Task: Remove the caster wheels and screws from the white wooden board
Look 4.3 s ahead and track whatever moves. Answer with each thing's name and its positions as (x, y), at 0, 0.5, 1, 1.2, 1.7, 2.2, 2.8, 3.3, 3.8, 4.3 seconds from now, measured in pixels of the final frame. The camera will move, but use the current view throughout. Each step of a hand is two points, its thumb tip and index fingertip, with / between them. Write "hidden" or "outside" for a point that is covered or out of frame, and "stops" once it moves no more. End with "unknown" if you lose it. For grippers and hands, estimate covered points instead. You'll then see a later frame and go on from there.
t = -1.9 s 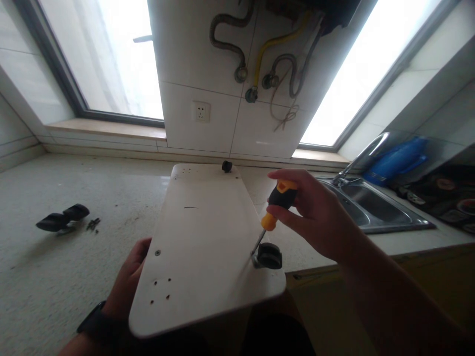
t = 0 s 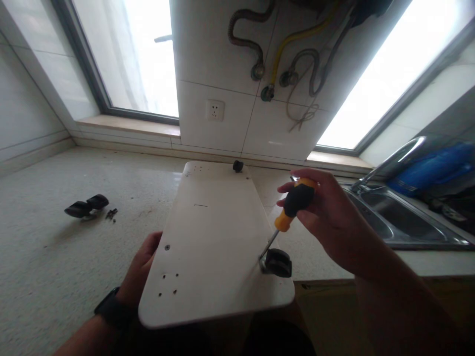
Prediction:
yellow and black screwdriver: (287, 215) (284, 216) (303, 213) (301, 217) (281, 234) (279, 242) (287, 248) (293, 254) (299, 256) (316, 249)
small metal screw: (260, 259) (260, 259) (246, 253) (229, 254) (205, 268) (205, 279) (107, 219) hidden hidden hidden
left hand: (172, 252)/(171, 237) (172, 250)/(171, 236) (169, 241)/(167, 233) (154, 231)/(154, 228) (194, 286)/(199, 267) (198, 295)/(207, 292) (112, 223)/(109, 224) (108, 227)/(105, 228) (122, 229)/(117, 218) (118, 227)/(124, 221)
right hand: (291, 210)/(290, 178) (288, 217)/(292, 175) (317, 204)/(337, 169) (316, 209)/(336, 184) (299, 224)/(310, 206) (298, 233)/(305, 214) (306, 237)/(309, 223) (311, 247)/(315, 229) (318, 249)/(322, 230) (331, 240)/(332, 231)

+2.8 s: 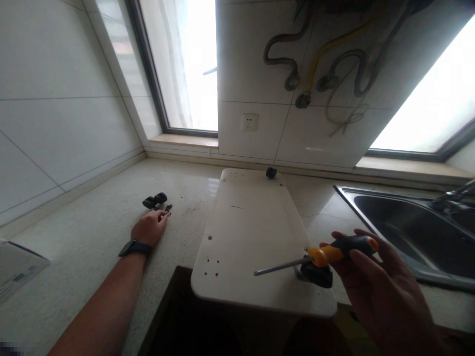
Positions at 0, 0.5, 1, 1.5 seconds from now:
yellow and black screwdriver: (327, 255) (334, 264) (342, 267) (365, 265)
left hand: (170, 215)/(168, 216) (167, 218)/(164, 219) (175, 222)/(172, 213) (175, 218)/(177, 215)
right hand: (348, 245)/(354, 233) (355, 256)/(362, 241) (366, 261)/(373, 244) (387, 257)/(388, 248)

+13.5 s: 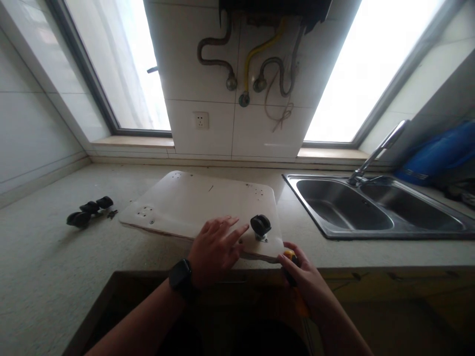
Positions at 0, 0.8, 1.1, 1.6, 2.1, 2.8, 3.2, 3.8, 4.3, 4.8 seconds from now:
yellow and black screwdriver: (294, 279) (281, 272) (278, 221) (238, 204) (232, 201) (208, 196) (216, 195) (218, 196) (214, 193) (215, 191)
white wooden board: (207, 210) (202, 207) (199, 199) (189, 195) (186, 193) (184, 192) (179, 187) stops
left hand: (240, 245)/(248, 226) (202, 234)/(212, 217) (196, 226)/(208, 210) (197, 224)/(206, 217) (199, 228)/(208, 223) (199, 228)/(206, 221) (202, 221)/(210, 211) (218, 215)/(226, 208) (229, 219)/(219, 197) (222, 207)/(219, 208)

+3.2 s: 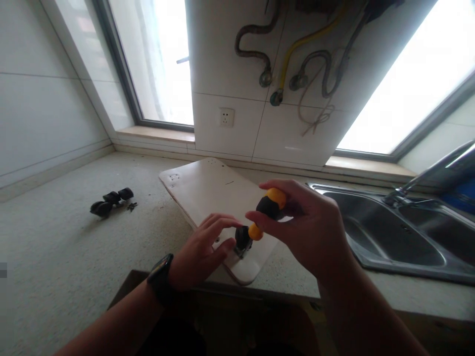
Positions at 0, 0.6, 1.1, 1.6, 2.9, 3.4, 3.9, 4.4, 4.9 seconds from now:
left hand: (233, 239)/(243, 228) (257, 238)/(264, 228) (269, 244)/(254, 213) (264, 231)/(257, 229) (271, 231)/(252, 219) (261, 234)/(263, 233) (276, 241)/(259, 214) (263, 233)/(265, 234) (278, 241)/(262, 215)
right hand: (247, 216)/(259, 191) (261, 223)/(256, 192) (251, 219)/(257, 187) (253, 214)/(252, 170) (249, 213)/(253, 183) (261, 217)/(255, 183) (249, 216)/(260, 177) (260, 216)/(251, 176) (257, 216)/(259, 176)

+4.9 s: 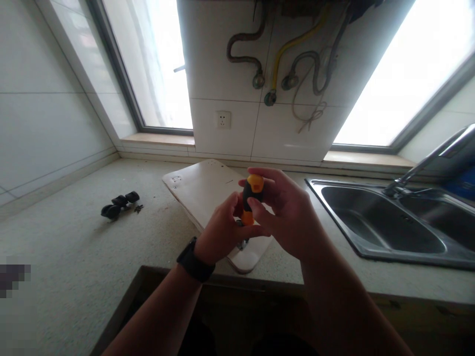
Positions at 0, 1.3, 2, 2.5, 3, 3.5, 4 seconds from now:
yellow and black screwdriver: (251, 205) (259, 208) (251, 206) (255, 208) (253, 205) (264, 209) (262, 210)
left hand: (269, 229)/(257, 207) (258, 232)/(251, 232) (251, 234)/(255, 235) (259, 237)/(246, 233) (255, 240)/(255, 229) (254, 239)/(254, 236) (262, 238)/(245, 236)
right hand: (248, 206)/(249, 171) (249, 198)/(250, 168) (243, 205)/(250, 171) (244, 206)/(245, 173) (248, 212)/(253, 174) (258, 205)/(260, 176) (253, 210)/(259, 177)

